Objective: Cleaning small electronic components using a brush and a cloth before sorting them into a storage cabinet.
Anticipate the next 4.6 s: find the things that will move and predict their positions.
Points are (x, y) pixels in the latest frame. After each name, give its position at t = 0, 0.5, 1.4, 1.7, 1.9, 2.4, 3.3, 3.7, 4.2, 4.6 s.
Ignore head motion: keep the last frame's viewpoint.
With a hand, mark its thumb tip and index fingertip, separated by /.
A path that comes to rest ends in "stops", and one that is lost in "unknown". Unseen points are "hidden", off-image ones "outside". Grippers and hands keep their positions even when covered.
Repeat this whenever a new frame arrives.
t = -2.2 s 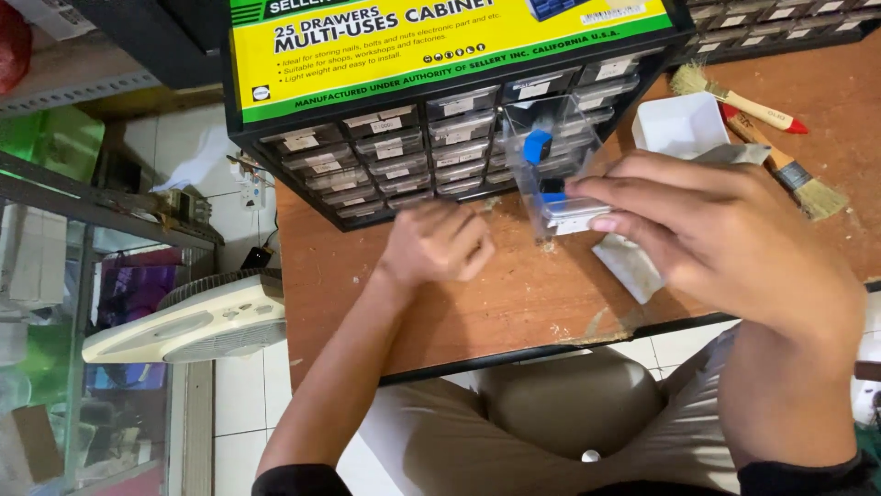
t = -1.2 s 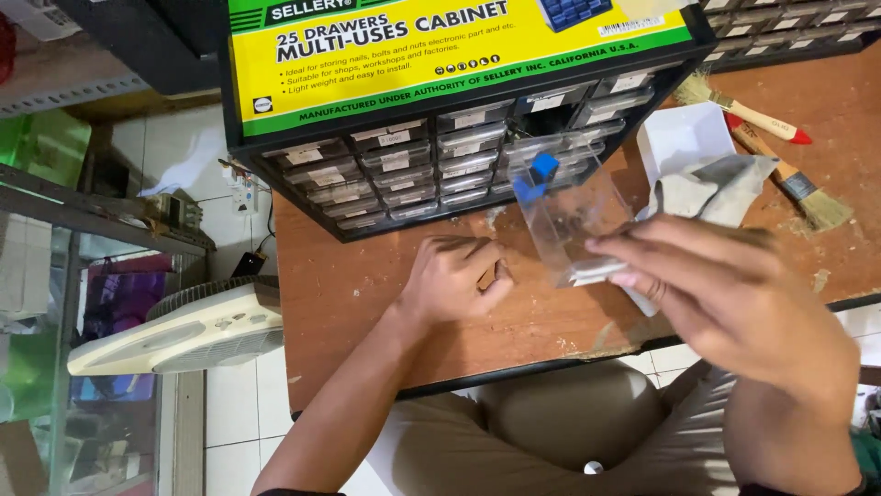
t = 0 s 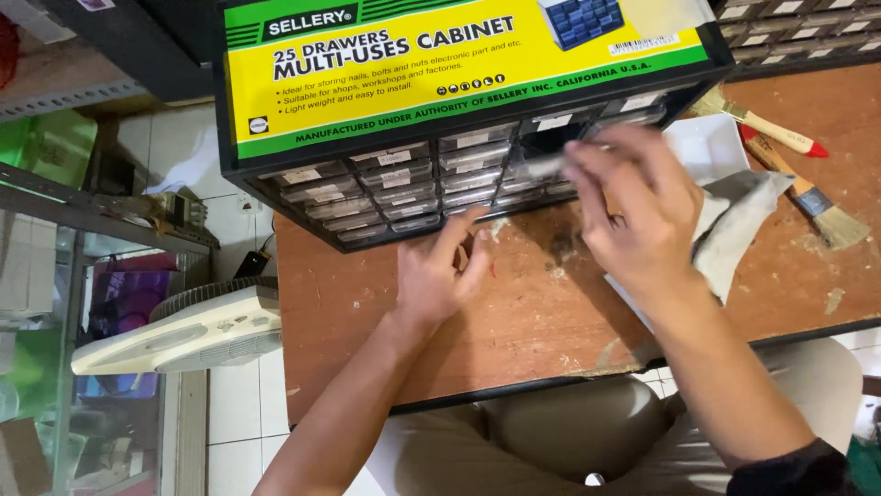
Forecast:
clear drawer of nails: (609, 150) (609, 150) (609, 150) (608, 152) (611, 187) (605, 149) stops
clear drawer of round metal connectors: hidden (587, 171) (587, 171) (587, 171) (587, 171) (587, 171) (598, 217) (592, 182) (586, 170) (586, 170)
left hand: (475, 237)/(487, 221) (425, 235)/(440, 233) (475, 235)/(476, 198) (477, 238)/(487, 207) (482, 239)/(490, 229) (502, 256)/(506, 210) (495, 244)/(493, 230) (488, 247)/(504, 235) (446, 251)/(452, 274) (402, 257)/(418, 266)
right hand: (573, 161)/(576, 158) (503, 224)/(477, 198) (503, 194)/(497, 197) (639, 190)/(615, 171) (640, 238)/(628, 233) (610, 225)/(594, 169) (607, 264)/(587, 250) (598, 205)/(578, 214) (506, 240)/(476, 208) (501, 236)/(476, 202)

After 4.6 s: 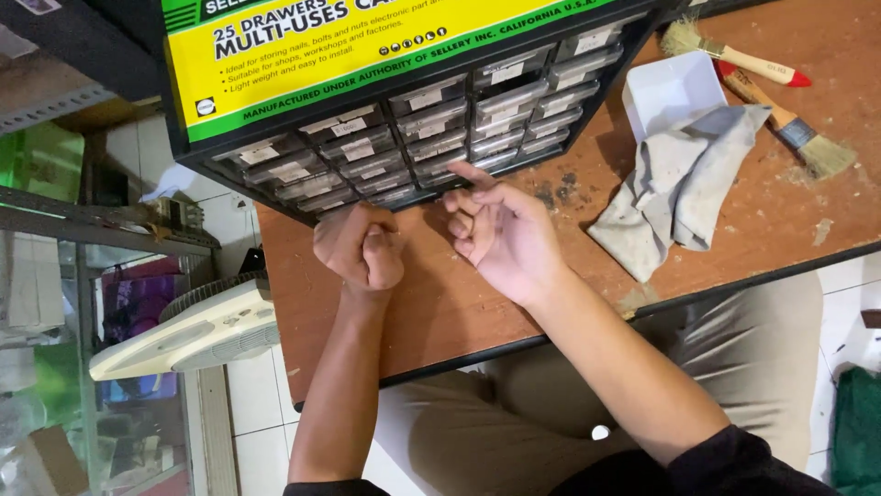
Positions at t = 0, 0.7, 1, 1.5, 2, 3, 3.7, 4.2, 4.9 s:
clear drawer of small silver hardware: (440, 165) (453, 191) (439, 170) (435, 161) stops
clear double-labeled drawer of small components: (343, 124) (343, 124) (343, 124) (343, 124) (343, 124) (366, 176) (349, 118) stops
left hand: (376, 230)/(395, 237) (375, 217)/(395, 227) (357, 200)/(387, 200) (299, 217)/(296, 195) (247, 189)/(221, 163) (248, 194)/(212, 164) (274, 193)/(218, 184) (288, 176)/(235, 166) (267, 184)/(248, 199)
right hand: (475, 199)/(449, 168) (489, 228)/(477, 225) (466, 191)/(449, 174) (470, 207)/(473, 164) (354, 89)/(348, 98) (419, 211)/(419, 227) (389, 147)/(373, 141) (391, 180)/(368, 163) (380, 166)/(370, 176)

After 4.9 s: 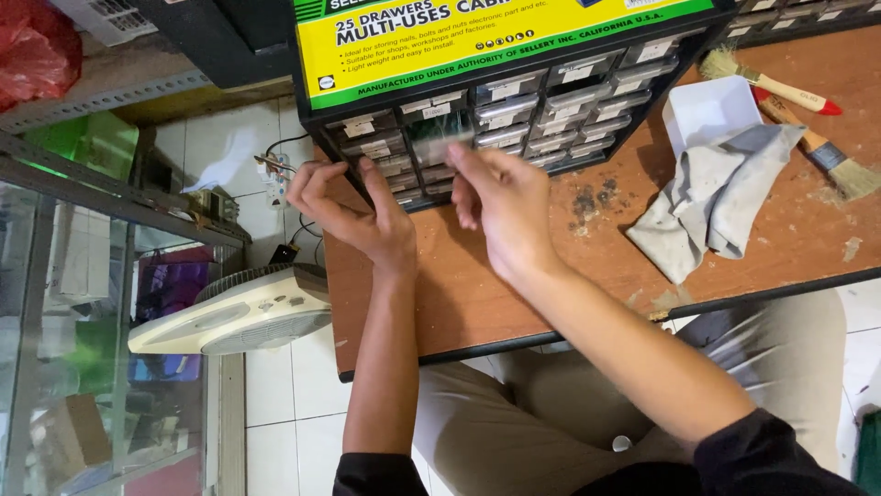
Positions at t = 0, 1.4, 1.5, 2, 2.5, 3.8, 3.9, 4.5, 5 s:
clear double-labeled drawer of small components: (434, 107) (440, 127) (440, 129) (438, 143) (442, 153) (434, 110) stops
left hand: (354, 160)/(341, 169) (442, 171)/(403, 151) (441, 172)/(405, 152) (407, 181)/(401, 178) (416, 188)/(408, 177) (436, 159)/(317, 146) (435, 153)/(320, 145) (441, 158)/(319, 147) (442, 161)/(310, 152)
right hand: (457, 150)/(445, 159) (455, 168)/(474, 157) (444, 169)/(519, 133) (413, 177)/(459, 151) (420, 189)/(466, 172) (492, 114)/(602, 12) (490, 114)/(591, 31) (525, 126)/(535, 125) (534, 149)/(538, 150)

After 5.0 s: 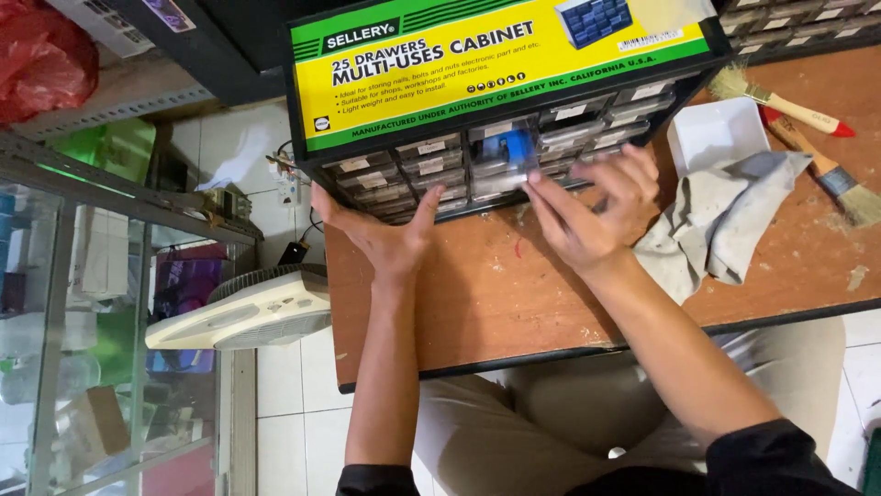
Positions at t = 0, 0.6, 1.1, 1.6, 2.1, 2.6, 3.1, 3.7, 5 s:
black 25-drawer cabinet with yellow-green label: (496, 110) (493, 106) (488, 112) (486, 113) (476, 115) (478, 114) stops
clear drawer of nails: (619, 135) (619, 135) (619, 135) (619, 135) (619, 135) (619, 135) (619, 135) (624, 163) (616, 134)
clear drawer of round metal connectors: (604, 154) (604, 154) (604, 154) (604, 154) (604, 154) (604, 154) (604, 154) hidden (615, 188)
nearly empty clear drawer: (637, 114) (637, 114) (637, 114) (637, 117) (642, 136) (644, 150) (636, 113) stops
left hand: (441, 185)/(311, 178) (440, 186)/(310, 177) (434, 186)/(302, 187) (431, 183)/(299, 189) (425, 190)/(301, 191) (425, 186)/(302, 188) stops
right hand: (531, 177)/(535, 178) (575, 151)/(571, 151) (576, 157)/(570, 154) (631, 114)/(653, 115) (657, 147)/(660, 154) (655, 182)/(661, 187) (638, 135)/(659, 132) (641, 186)/(639, 190) (617, 216)/(603, 223)

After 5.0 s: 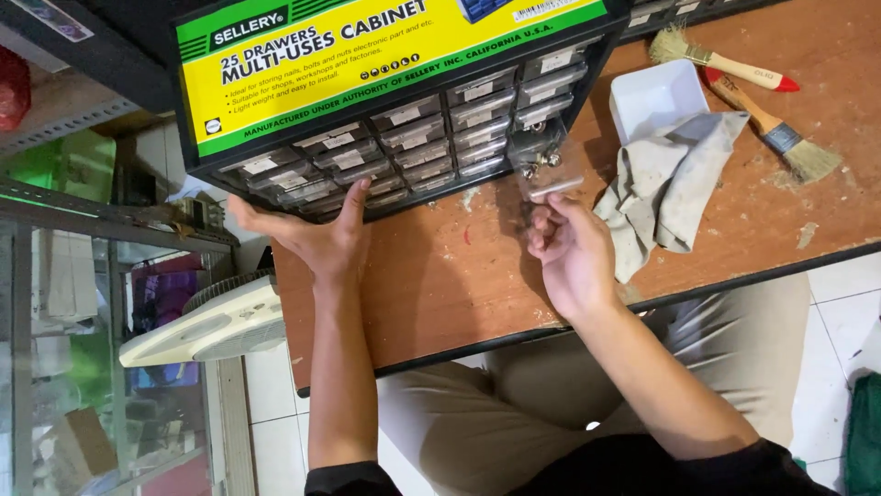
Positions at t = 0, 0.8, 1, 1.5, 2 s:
clear drawer of round metal connectors: (545, 165) (533, 131) stops
clear drawer of mixed metal plugs: (480, 152) (485, 162) (492, 183) (478, 152) (476, 151)
right hand: (552, 194)/(540, 201) (504, 200)/(489, 187) (516, 237)/(500, 223) (485, 201)/(469, 158) (458, 240)/(438, 203)

